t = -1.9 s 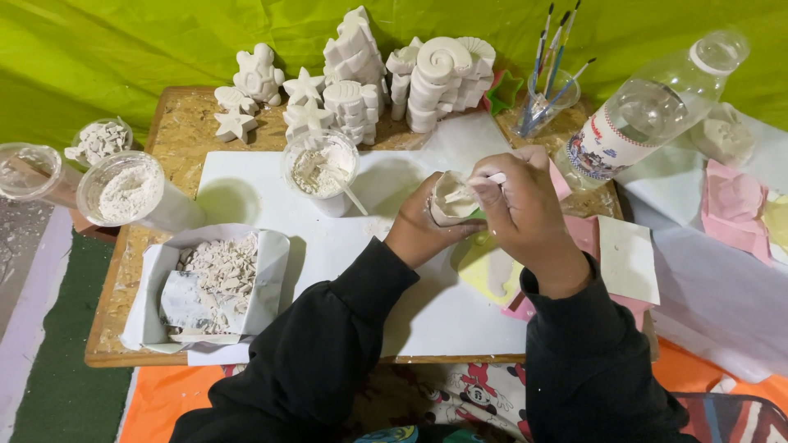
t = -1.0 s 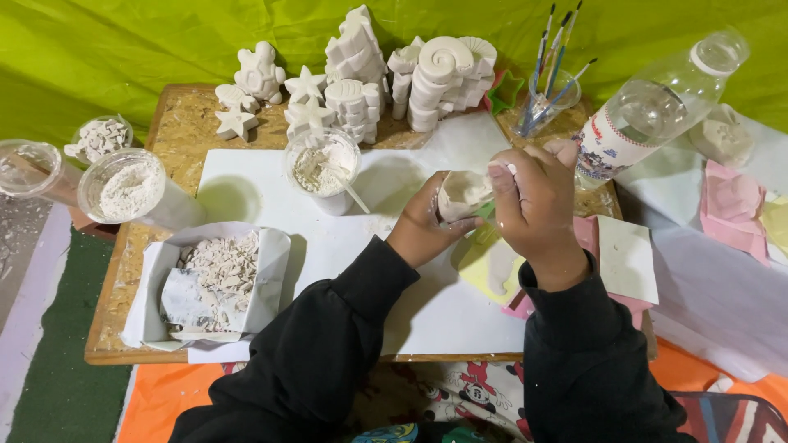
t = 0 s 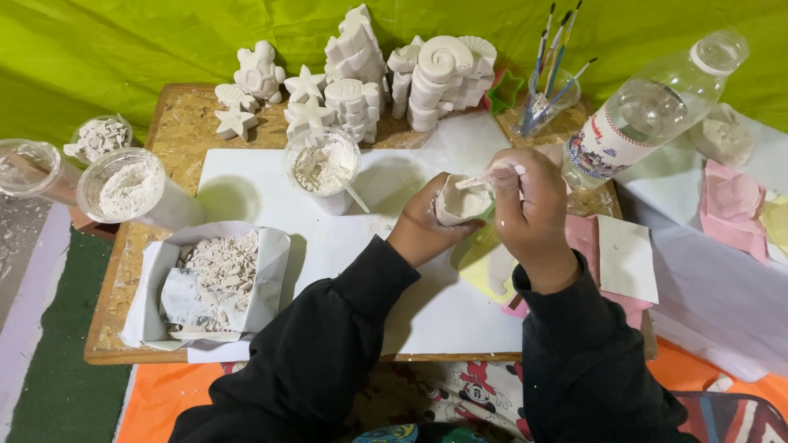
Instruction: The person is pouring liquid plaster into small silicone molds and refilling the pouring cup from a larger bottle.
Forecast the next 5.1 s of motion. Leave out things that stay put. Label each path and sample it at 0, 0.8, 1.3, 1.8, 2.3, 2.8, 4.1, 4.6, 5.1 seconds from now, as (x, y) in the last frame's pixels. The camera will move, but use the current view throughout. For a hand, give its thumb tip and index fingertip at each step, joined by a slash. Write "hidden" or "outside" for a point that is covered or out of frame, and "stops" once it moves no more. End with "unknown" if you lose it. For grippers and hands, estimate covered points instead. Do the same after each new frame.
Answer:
small plaster-coated cup: (462, 201) (458, 202) (428, 179) (423, 169) (409, 172) (414, 166) (423, 160) (422, 164) (419, 149)
white stirring stick: (480, 182) (483, 185) (459, 164) (452, 143) (438, 149) (443, 144) (450, 139) (450, 140) (447, 122)
clear plastic spoon: (352, 191) (352, 191) (352, 191) (349, 202) (337, 200) (347, 190) (358, 182) (355, 182) (368, 168)
left hand: (481, 223)/(471, 186) (476, 225)/(471, 188) (462, 191)/(435, 163) (394, 192)/(375, 186) (362, 185)/(345, 193) (370, 181)/(354, 180) (378, 191)/(373, 214) (367, 196)/(363, 222) (426, 188)/(419, 177)
right hand: (502, 165)/(490, 169) (500, 169)/(492, 175) (465, 181)/(497, 130) (335, 209)/(326, 199) (334, 208)/(323, 203) (347, 202)/(336, 205) (362, 183)/(350, 195) (370, 176)/(355, 191) (417, 154)/(393, 172)

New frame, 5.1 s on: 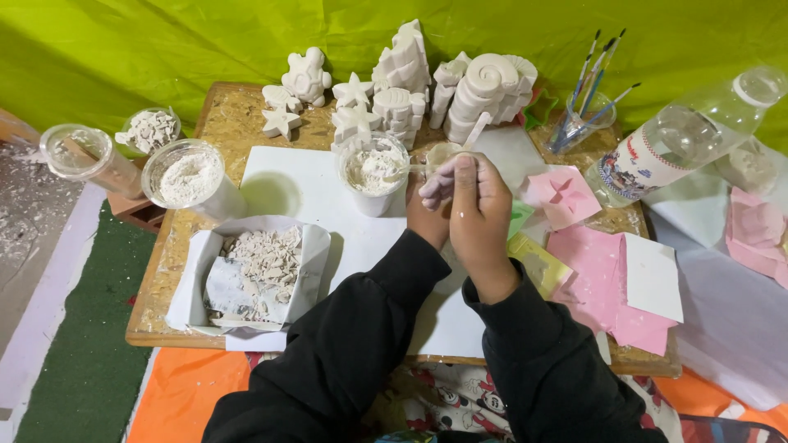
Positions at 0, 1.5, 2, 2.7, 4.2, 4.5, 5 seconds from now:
white stirring stick: (474, 133) (462, 131) (458, 136) (465, 131) (467, 134) (465, 131) (460, 130)
clear plastic spoon: (410, 170) (490, 150) (489, 152) (384, 188) (391, 196) stops
green silicone mold: (520, 217) (520, 217) (520, 217) (520, 217) (497, 204) (504, 193) (481, 187)
left hand: (448, 195)/(442, 184) (466, 178)/(427, 150) (470, 179)/(427, 149) (411, 192)/(398, 184) (462, 179)/(421, 147) (458, 178)/(420, 147) (455, 179)/(419, 151)
right hand: (465, 159)/(439, 174) (564, 136)/(526, 145) (571, 143)/(525, 153) (410, 219)/(400, 184) (518, 199)/(527, 170) (528, 182)/(530, 148) (495, 197)/(497, 149)

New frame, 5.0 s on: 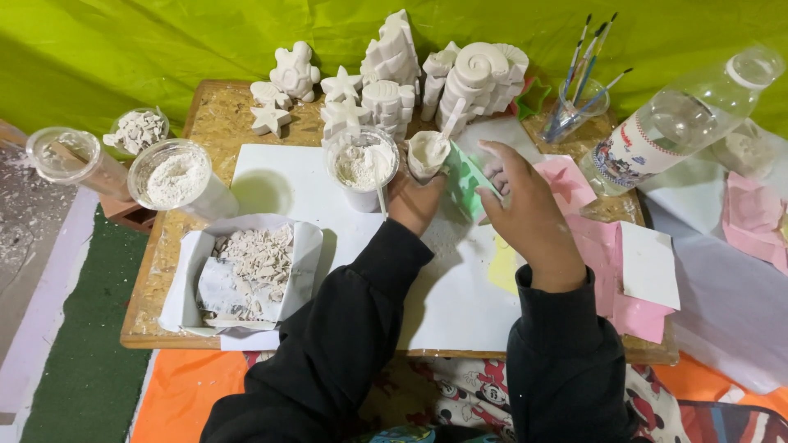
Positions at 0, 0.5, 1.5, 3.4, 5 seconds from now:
clear plastic spoon: (380, 193) (380, 193) (392, 177) (425, 155) (443, 151)
green silicone mold: (467, 182) (536, 155) (548, 188) stops
left hand: (445, 174)/(409, 147) (446, 173)/(410, 141) (385, 184)/(375, 182) (465, 168)/(427, 154) (459, 168)/(419, 150)
right hand: (484, 192)/(484, 143) (564, 162)/(583, 133) (371, 208)/(368, 166) (464, 143)/(443, 148) (487, 146)/(465, 150)

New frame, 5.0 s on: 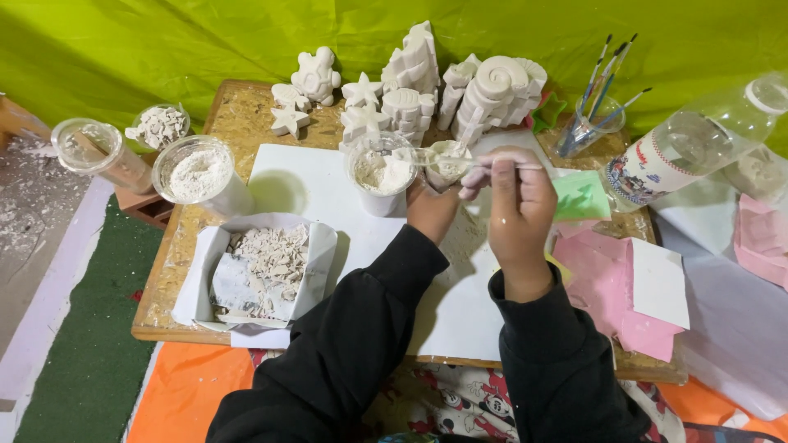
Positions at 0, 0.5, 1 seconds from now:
clear plastic spoon: (458, 160) (403, 188) (426, 167)
left hand: (474, 178)/(433, 159) (415, 199)/(398, 179) (474, 196)/(432, 178)
right hand: (509, 158)/(486, 160) (438, 183)/(416, 172) (475, 159)/(450, 159)

